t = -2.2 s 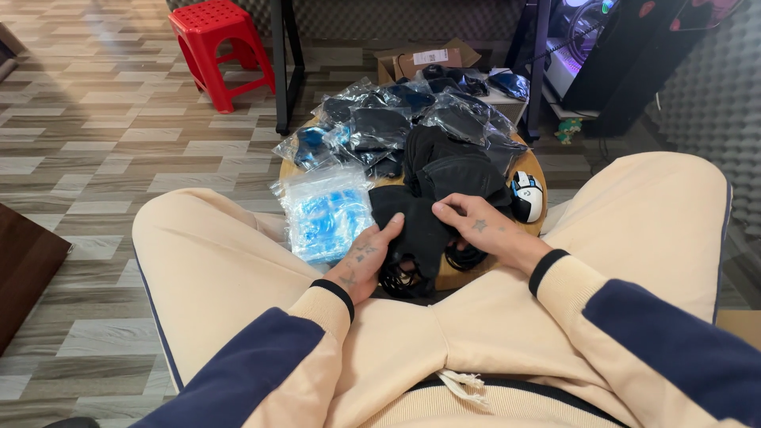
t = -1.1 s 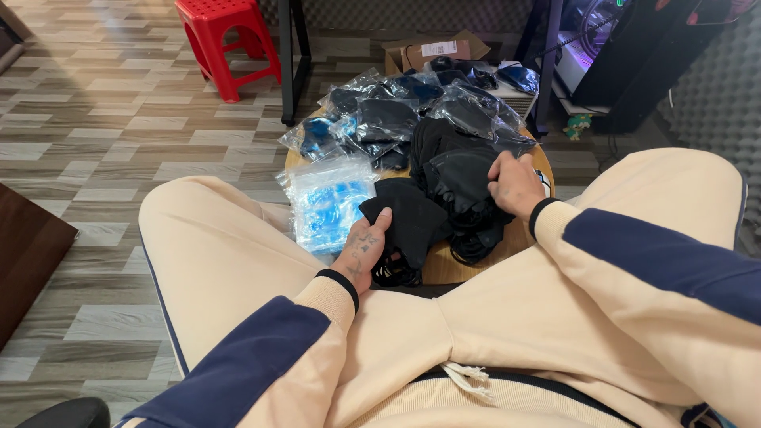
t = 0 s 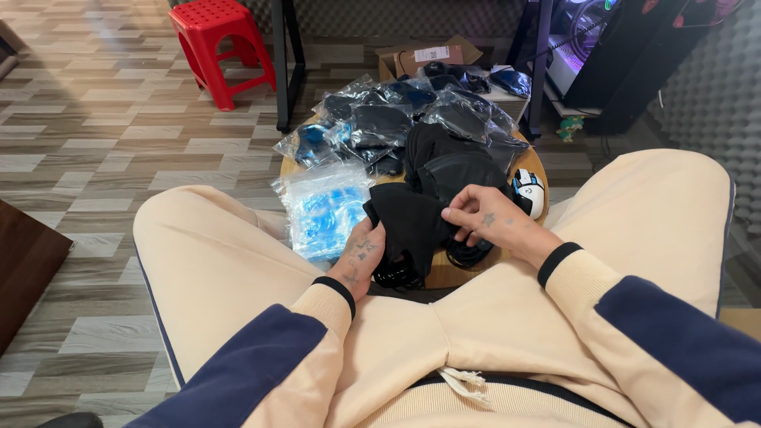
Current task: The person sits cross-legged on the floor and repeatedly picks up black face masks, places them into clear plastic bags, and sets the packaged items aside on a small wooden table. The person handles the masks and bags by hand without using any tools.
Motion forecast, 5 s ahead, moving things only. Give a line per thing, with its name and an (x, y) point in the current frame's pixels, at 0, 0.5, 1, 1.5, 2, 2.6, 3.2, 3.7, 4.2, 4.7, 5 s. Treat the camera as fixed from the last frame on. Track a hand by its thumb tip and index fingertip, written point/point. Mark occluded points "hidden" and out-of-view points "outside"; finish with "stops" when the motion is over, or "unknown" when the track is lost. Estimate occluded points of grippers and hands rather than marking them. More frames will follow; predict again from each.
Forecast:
stack of black face masks: (402, 234) (411, 236) (415, 228) (417, 230) (408, 233) (402, 231) (400, 229) (388, 225) (405, 235) (416, 232) (413, 230)
black face mask: (461, 177) (461, 177) (461, 177) (461, 177) (461, 177) (459, 179) (463, 183) (431, 215) (417, 224) hidden hidden
left hand: (401, 198)/(386, 209) (398, 183)/(394, 206) (373, 182)/(394, 179) (379, 185)/(400, 189) (398, 211)/(394, 222) (391, 212)/(379, 221) (390, 210)/(378, 219) (380, 205)/(368, 215) (414, 204)/(402, 214) (399, 193)/(395, 211) (370, 181)/(400, 176)
right hand: (448, 216)/(450, 212) (446, 214)/(453, 212) (442, 203)/(434, 217) (440, 203)/(433, 220) (444, 200)/(444, 207) (469, 203)/(470, 193) (490, 172)/(492, 159) (459, 199)/(458, 188) (445, 215)/(449, 209) (439, 205)/(437, 213) (438, 206)/(430, 220)

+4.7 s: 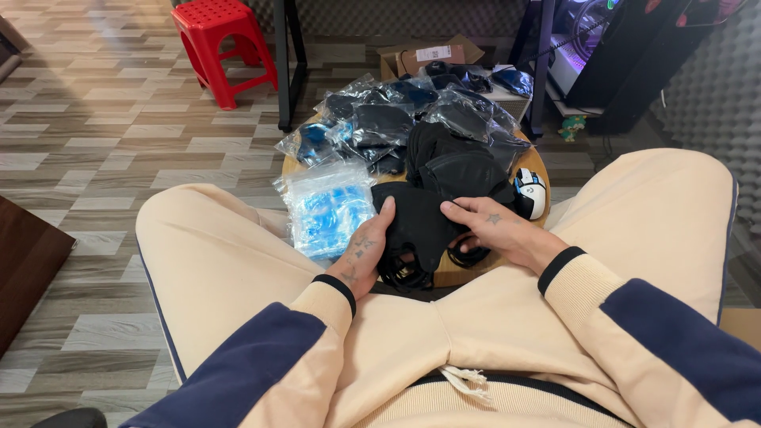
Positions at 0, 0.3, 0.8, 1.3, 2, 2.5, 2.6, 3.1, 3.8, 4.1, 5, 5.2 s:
stack of black face masks: (417, 231) (414, 228) (422, 234) (444, 207) (451, 207) (451, 205) (450, 205) (451, 204) (464, 151) (460, 145) (439, 184) (434, 181)
clear plastic bag: hidden hidden hidden hidden (334, 212) (343, 211) (346, 210) (339, 210) (385, 208) (398, 209) (413, 205) (412, 201)
left hand: (401, 191)/(396, 210) (372, 179)/(401, 175) (407, 205)/(405, 202) (394, 195)/(389, 199) (325, 213)/(306, 208) (308, 207)/(293, 215) (289, 219)/(292, 226) (330, 183)/(319, 182) (379, 181)/(373, 176) (393, 189)/(385, 180) (422, 193)/(416, 178) (423, 194)/(416, 177)
right hand: (441, 204)/(439, 211) (439, 204)/(431, 219) (439, 201)/(439, 215) (440, 207)/(444, 202) (450, 198)/(462, 194) (449, 198)/(462, 194) (449, 199)/(461, 194) (449, 197)/(460, 192) (469, 151)/(474, 137) (463, 145)/(467, 128) (439, 187)/(435, 175) (444, 195)/(438, 188)

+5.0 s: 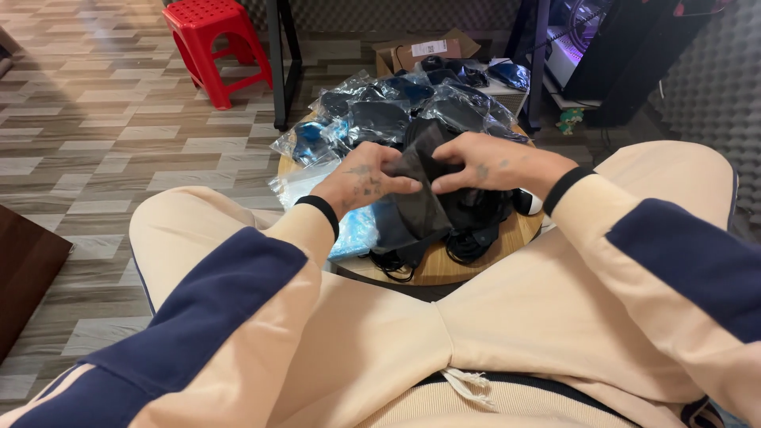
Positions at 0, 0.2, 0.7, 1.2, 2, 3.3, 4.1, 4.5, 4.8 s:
stack of black face masks: (438, 178) (432, 175) (429, 194) (421, 182) (424, 140) hidden hidden hidden hidden
clear plastic bag: (411, 200) (411, 196) (421, 196) (421, 179) (421, 129) hidden hidden hidden hidden
left hand: (420, 188)/(414, 172) (421, 189)/(414, 171) (403, 151)/(377, 130) (406, 168)/(398, 162) (391, 152)/(395, 151) (373, 204)/(372, 205) (377, 210)/(375, 210) stops
right hand: (438, 181)/(433, 169) (443, 189)/(436, 183) (441, 194)/(445, 194) (434, 178)/(431, 168) (452, 166)/(452, 166) outside/(744, 40) (712, 142)/(694, 136) (727, 177)/(709, 170) (715, 193)/(700, 187)

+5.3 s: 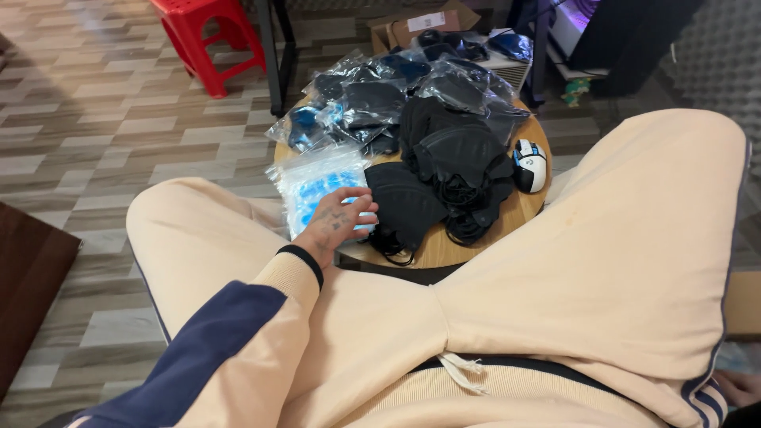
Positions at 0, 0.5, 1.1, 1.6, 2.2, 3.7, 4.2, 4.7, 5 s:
bunch of black face masks: (461, 155) (461, 155) (461, 155) (446, 153) (454, 159) (384, 222) stops
left hand: (368, 197)/(370, 193) (374, 194)/(376, 188) (371, 205)/(380, 209) (373, 210)/(381, 211) (376, 211)/(383, 211) (376, 203)/(367, 208) (377, 204)/(368, 205) (383, 200)/(374, 202) (381, 199)/(371, 202)
right hand: (658, 169)/(646, 165) (706, 62)/(691, 64) (508, 117)/(509, 115) (455, 168)/(457, 157) (478, 153)/(480, 133) (453, 196)/(448, 191) (460, 170)/(458, 158) (464, 188)/(461, 172) (476, 166)/(478, 152)

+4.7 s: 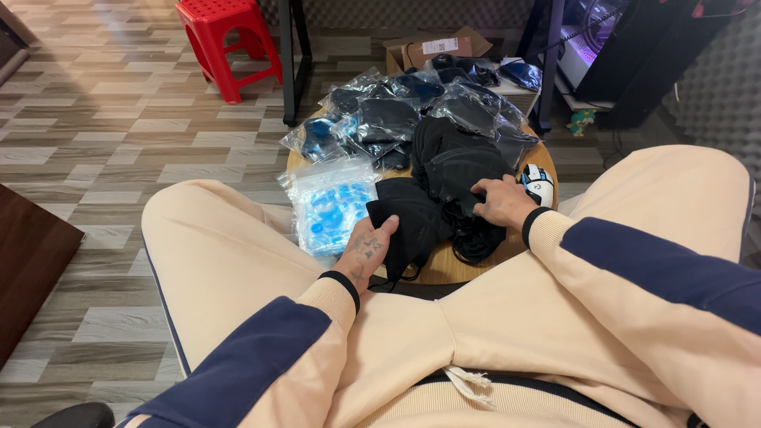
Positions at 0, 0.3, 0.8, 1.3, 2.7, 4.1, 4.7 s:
bunch of black face masks: (402, 231) (402, 231) (397, 229) (402, 237) (422, 238) (405, 236) (397, 231)
black face mask: (466, 174) (467, 178) (473, 180) (420, 226) hidden hidden hidden
black face mask: hidden hidden hidden (467, 173) (467, 173) (468, 179) (467, 189)
left hand: (402, 212)/(391, 213) (400, 211)/(387, 213) (396, 204)/(377, 208) (402, 189)/(393, 205) (424, 198)/(422, 207) (397, 209)/(381, 220) (382, 207)/(370, 217)
right hand: (478, 207)/(476, 192) (492, 186)/(495, 173) (513, 170)/(512, 162) (451, 212)/(448, 205) (439, 212)/(431, 218) (496, 180)/(498, 170) (487, 181)/(486, 177)

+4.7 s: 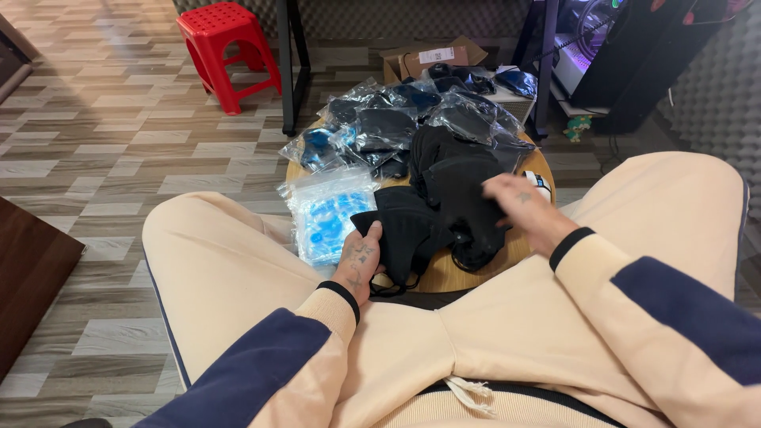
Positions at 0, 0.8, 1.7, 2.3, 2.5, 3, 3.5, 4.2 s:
bunch of black face masks: (395, 240) (415, 243) (421, 242) (404, 243) (404, 240) (405, 240) (405, 240) (393, 236)
black face mask: (464, 197) (419, 236) hidden hidden hidden hidden hidden hidden
black face mask: hidden (463, 181) (463, 181) (463, 181) (463, 181) (464, 180) (463, 187) (422, 232)
left hand: (380, 216)/(368, 226) (395, 194)/(394, 222) (394, 191)/(416, 195) (394, 218)/(381, 231) (388, 219)/(376, 232) (390, 218)/(378, 229) (392, 216)/(376, 228) (385, 206)/(376, 221)
right hand: (483, 189)/(482, 184) (445, 226)/(446, 220) (439, 220)/(430, 228) (468, 201)/(468, 191) (473, 201)/(476, 182) (474, 211)/(477, 198) (490, 189)/(492, 185) (455, 215)/(448, 206)

